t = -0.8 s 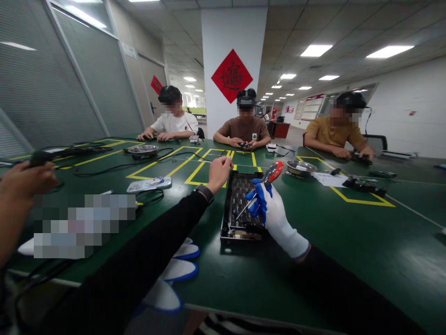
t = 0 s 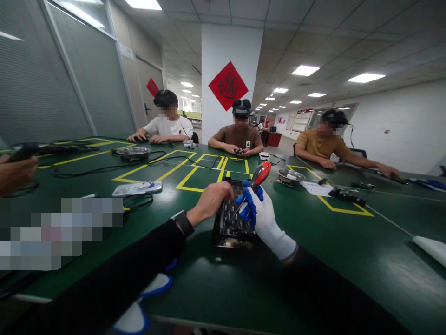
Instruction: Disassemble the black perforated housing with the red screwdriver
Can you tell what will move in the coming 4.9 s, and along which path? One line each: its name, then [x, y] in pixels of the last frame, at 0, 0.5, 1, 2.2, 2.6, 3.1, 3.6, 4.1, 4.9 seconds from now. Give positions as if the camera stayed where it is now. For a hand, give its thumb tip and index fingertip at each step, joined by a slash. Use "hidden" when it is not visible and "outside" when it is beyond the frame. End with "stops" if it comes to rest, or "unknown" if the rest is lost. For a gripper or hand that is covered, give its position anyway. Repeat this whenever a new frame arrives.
left hand: [228, 183]/[232, 197] [243, 221]/[233, 225] [247, 200]/[237, 210] [245, 225]/[240, 224] stops

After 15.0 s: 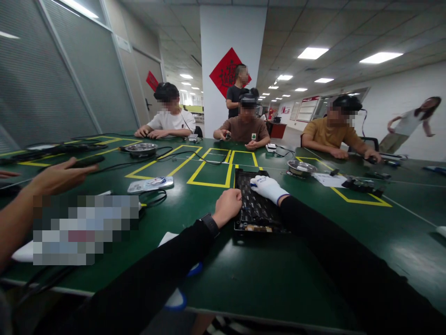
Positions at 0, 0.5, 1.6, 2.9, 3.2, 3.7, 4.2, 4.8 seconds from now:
left hand: [236, 201]/[236, 203] [251, 200]/[249, 199] [253, 199]/[250, 199] [256, 201]/[252, 200] [256, 203]/[255, 203] [259, 204]/[258, 200] [256, 203]/[257, 201] [256, 200]/[256, 201]
right hand: [253, 188]/[253, 185] [257, 195]/[255, 197] [260, 192]/[257, 188] [260, 205]/[266, 203] [262, 203]/[261, 201] stops

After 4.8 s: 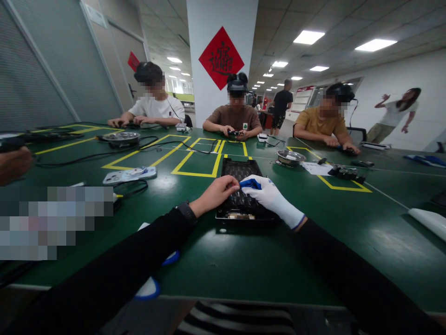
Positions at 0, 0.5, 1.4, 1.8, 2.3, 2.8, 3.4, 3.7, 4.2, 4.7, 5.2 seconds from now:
red and black screwdriver: hidden [271, 184] [271, 184] [271, 184] [271, 184] [271, 184] [271, 184] [271, 184] [271, 184] [271, 184] [276, 197]
left hand: [239, 187]/[238, 189] [240, 191]/[239, 190] [237, 190]/[237, 189] [236, 190]/[236, 190] [238, 192]/[237, 192] [240, 189]/[237, 191] [239, 188]/[236, 191] [239, 188]/[236, 191] [239, 180]/[243, 198] [240, 181]/[246, 198] [239, 183]/[236, 196]
right hand: [246, 189]/[243, 188] [247, 188]/[247, 189] [246, 188]/[249, 191] [245, 187]/[245, 187] [244, 188]/[244, 189] [252, 206]/[249, 206] [250, 208]/[247, 207] [250, 206]/[246, 207] [247, 206]/[249, 198] [278, 183]/[264, 177] [277, 192]/[271, 172]

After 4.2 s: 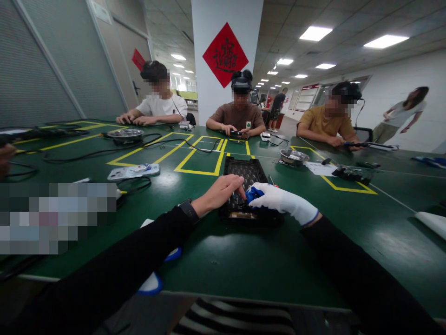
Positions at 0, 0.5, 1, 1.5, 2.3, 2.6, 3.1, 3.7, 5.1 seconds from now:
red and black screwdriver: [274, 183] [274, 183] [279, 198] [305, 165] [267, 164] [264, 162] [267, 161] stops
left hand: [243, 179]/[246, 198] [243, 180]/[248, 198] [241, 182]/[239, 195] [242, 186]/[234, 197] [249, 204]/[248, 204] stops
right hand: [250, 205]/[251, 197] [281, 184]/[267, 176] [280, 192]/[274, 172] [291, 169]/[287, 164] [267, 171]/[258, 165] [267, 169]/[256, 166] [266, 168]/[258, 167] [269, 170]/[260, 167] [270, 169]/[259, 169]

